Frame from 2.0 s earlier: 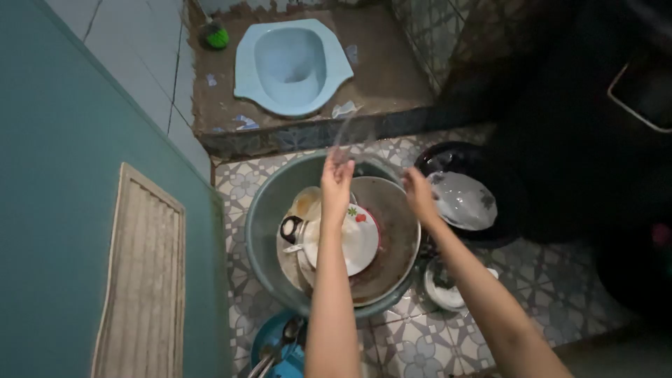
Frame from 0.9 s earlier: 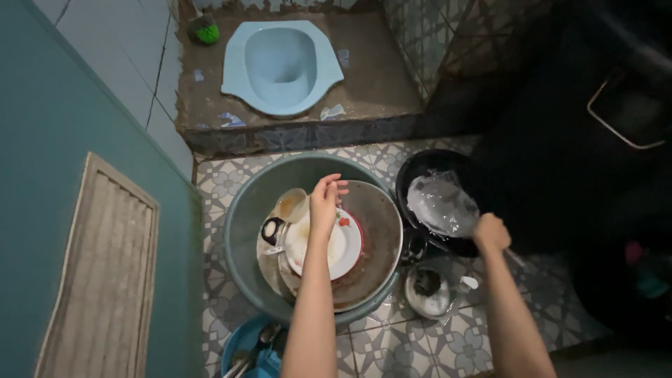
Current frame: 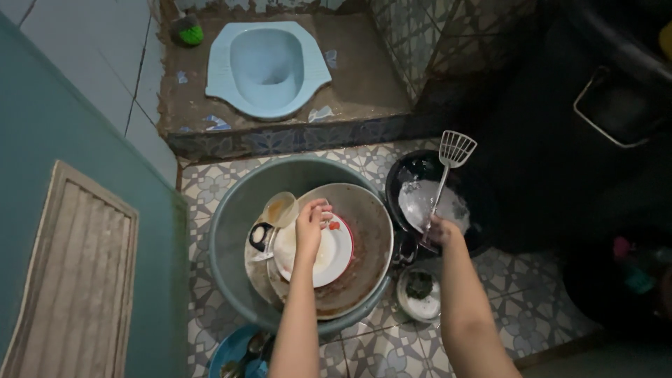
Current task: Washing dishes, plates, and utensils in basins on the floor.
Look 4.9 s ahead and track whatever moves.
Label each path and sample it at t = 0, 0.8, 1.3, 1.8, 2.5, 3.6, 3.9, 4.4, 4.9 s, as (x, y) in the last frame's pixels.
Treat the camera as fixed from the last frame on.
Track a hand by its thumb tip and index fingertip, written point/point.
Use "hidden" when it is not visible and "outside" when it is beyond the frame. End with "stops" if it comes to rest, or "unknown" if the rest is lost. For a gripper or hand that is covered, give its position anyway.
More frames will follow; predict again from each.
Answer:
metal slotted spatula: (442, 184) (441, 184) (451, 193) (451, 224) (453, 239) stops
white plate with black floral pattern: (433, 208) (433, 208) (433, 208) (433, 208) (433, 208) (433, 208) (433, 208) (433, 208) (418, 213)
left hand: (318, 207)/(324, 201) (325, 209)/(332, 204) (326, 208)/(332, 202) (320, 216)/(326, 210) (319, 232)/(325, 228) (322, 234)/(333, 220) (302, 249)/(302, 243) (298, 252)/(305, 247) (310, 246)/(316, 240)
right hand: (430, 211)/(426, 214) (436, 204)/(443, 206) (454, 215)/(459, 217) (468, 236)/(469, 236) (416, 231)/(411, 213) (318, 257)/(317, 251) (375, 219)/(366, 222) (409, 233)/(413, 220) (425, 222)/(427, 215)

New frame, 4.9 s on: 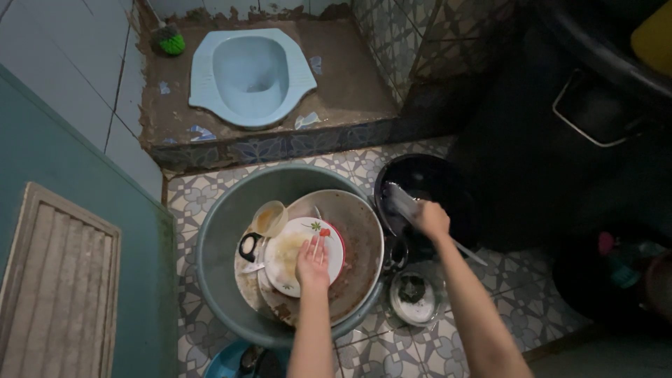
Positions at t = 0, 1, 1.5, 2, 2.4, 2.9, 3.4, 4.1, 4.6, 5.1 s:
white plate with black floral pattern: (407, 206) (334, 199) (327, 202) (319, 203) (319, 205) (326, 215) (326, 217) (330, 219) (326, 216) (329, 211)
clear glass plate: hidden hidden (397, 202) (402, 202) (407, 205) (428, 181) (422, 171) (326, 205) (317, 219) (319, 214)
left hand: (303, 243)/(308, 238) (285, 205)/(308, 190) (299, 213)/(307, 202) (289, 213)/(298, 202) (289, 219)/(298, 207) (302, 231)/(305, 223) (291, 227)/(303, 219) (292, 232)/(309, 220) (288, 229)/(304, 215) (292, 227)/(304, 215)
right hand: (415, 215)/(417, 208) (357, 235)/(349, 225) (401, 205)/(404, 195) (399, 230)/(400, 225) (411, 218)/(411, 215) (458, 198)/(455, 195) (447, 186)/(443, 185) (350, 241)/(348, 238) (358, 233)/(352, 215) (396, 227)/(398, 209)

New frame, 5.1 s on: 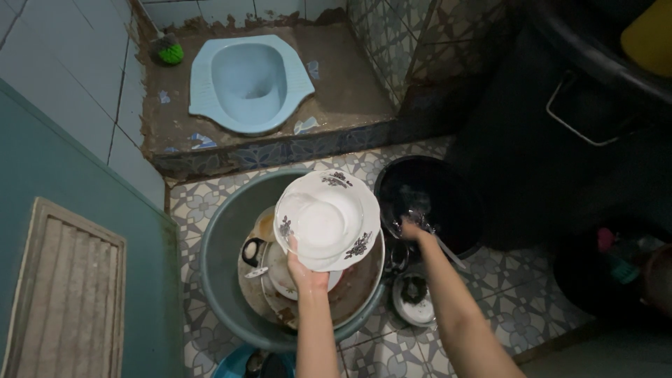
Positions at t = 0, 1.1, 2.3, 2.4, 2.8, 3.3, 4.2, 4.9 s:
white plate with black floral pattern: (328, 219) (319, 222) (322, 225) (321, 227) (319, 227) (320, 229) (326, 232) (313, 236)
clear glass plate: (318, 222) (312, 224) (314, 228) (314, 230) (312, 230) (312, 232) (319, 232) (305, 239)
bunch of metal spoons and forks: hidden hidden hidden hidden (401, 211) (405, 216) (427, 216) (396, 198)
left hand: (291, 236)/(303, 222) (284, 237)/(296, 221) (284, 242)/(297, 227) (285, 242)/(298, 226) (284, 243)/(297, 227) (286, 243)/(298, 228) (291, 250)/(305, 233) (280, 254)/(292, 237)
right hand: (396, 230)/(398, 211) (426, 254)/(426, 237) (412, 235)/(410, 231) (411, 236)/(409, 232) (408, 236)/(406, 234) (434, 245)/(431, 244) (441, 229)/(436, 231) (392, 200)/(391, 200)

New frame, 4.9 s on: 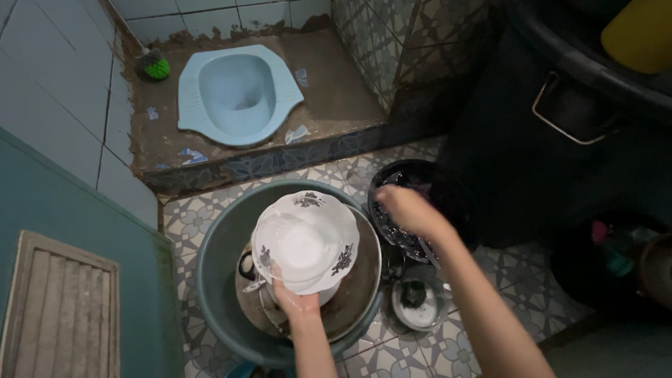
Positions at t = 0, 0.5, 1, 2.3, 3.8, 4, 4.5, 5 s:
metal slotted spatula: (424, 244) (424, 244) (424, 244) (433, 215) (326, 241) (325, 244) (317, 241) (330, 242)
bunch of metal spoons and forks: (386, 200) (314, 244) (314, 249) (319, 257) (315, 256) (312, 258) (306, 257) (319, 257)
left hand: (273, 261)/(285, 243) (281, 262)/(295, 247) (287, 265)/(302, 250) (280, 267)/(290, 251) (275, 264)/(283, 247) (273, 266)/(281, 251) (267, 264)/(277, 248) (281, 260)/(289, 246)
right hand: (382, 202)/(382, 202) (329, 249)/(329, 240) (337, 253)/(331, 246) (459, 223)/(458, 219) (385, 233)/(377, 209) (523, 190)/(497, 185) (407, 232)/(409, 223) (387, 240)/(380, 231)

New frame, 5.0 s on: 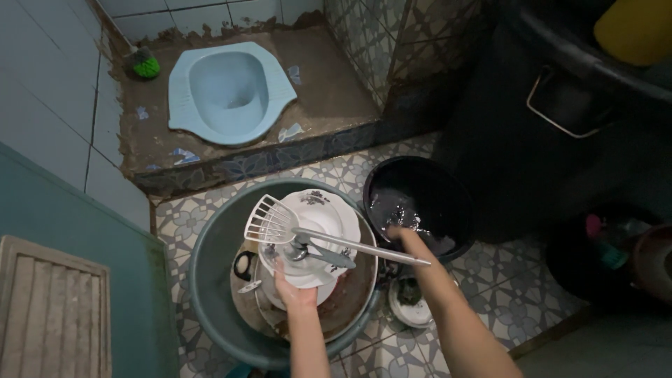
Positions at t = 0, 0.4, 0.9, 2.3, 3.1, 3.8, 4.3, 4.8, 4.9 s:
metal slotted spatula: (329, 238) (337, 244) (335, 243) (312, 253) (308, 253) (309, 253) (319, 266) stops
white plate with black floral pattern: (311, 238) (317, 242) (315, 242) (295, 253) (290, 256) (287, 252) (293, 263) (288, 262) (287, 262)
clear glass plate: (302, 242) (308, 245) (307, 245) (285, 257) (279, 260) (277, 256) (280, 267) (274, 268) (273, 267)
bunch of metal spoons and forks: (317, 254) (324, 259) (323, 258) (304, 270) (300, 273) (298, 271) (306, 288) stops
clear glass plate: hidden hidden hidden (440, 188) (431, 195) (424, 224) (422, 247) (404, 271) (397, 275)
left hand: (279, 258)/(287, 244) (284, 261)/(294, 247) (282, 261)/(293, 247) (260, 278)/(267, 260) (254, 281)/(263, 263) (250, 279)/(260, 261) (248, 294)/(259, 273) (238, 296)/(256, 275) (237, 295)/(255, 272)
right hand: (385, 235)/(377, 227) (385, 239)/(380, 229) (391, 215)/(392, 213) (489, 202)/(481, 194) (481, 200)/(472, 189) (431, 244)/(426, 235) (424, 284)/(418, 277) (420, 332)/(411, 315) (414, 328)/(404, 312)

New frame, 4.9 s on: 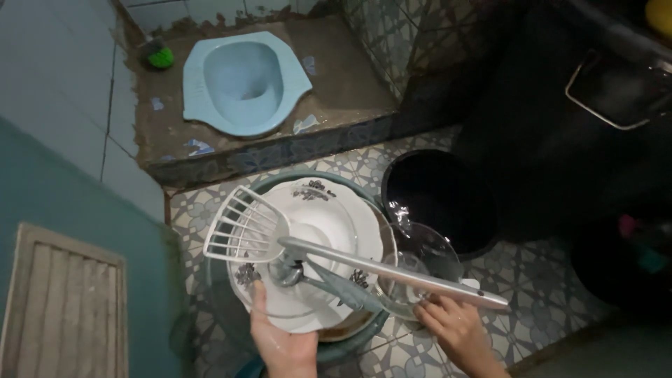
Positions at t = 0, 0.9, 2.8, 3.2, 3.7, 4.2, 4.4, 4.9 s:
metal slotted spatula: (341, 257) (334, 266) (269, 351) (300, 302) (332, 246) (373, 232) (387, 235) (412, 239)
white plate with black floral pattern: (307, 253) (291, 272) (228, 367) (255, 312) (286, 247) (327, 227) (341, 227) (378, 224)
clear glass plate: (293, 258) (275, 274) (204, 376) (235, 318) (266, 246) (308, 224) (327, 226) (363, 222)
bunch of metal spoons and forks: (322, 281) (314, 294) outside (280, 338) (304, 274) (338, 262) (353, 260) (382, 259)
clear glass plate: (414, 270) (358, 260) (304, 320) (332, 284) (367, 240) (408, 241) (421, 235) (454, 237)
left hand: (258, 284)/(275, 262) (232, 312)/(253, 282) outside (192, 375)/(214, 331) (224, 290)/(244, 259) (265, 263)/(292, 234) (286, 258)/(303, 233) (323, 241)/(339, 223)
right hand: (430, 323)/(420, 306) (379, 317)/(363, 307) outside (363, 355)/(361, 350) (375, 309)/(368, 300) (402, 303)/(395, 288) (409, 304)/(407, 292) (431, 294)/(426, 283)

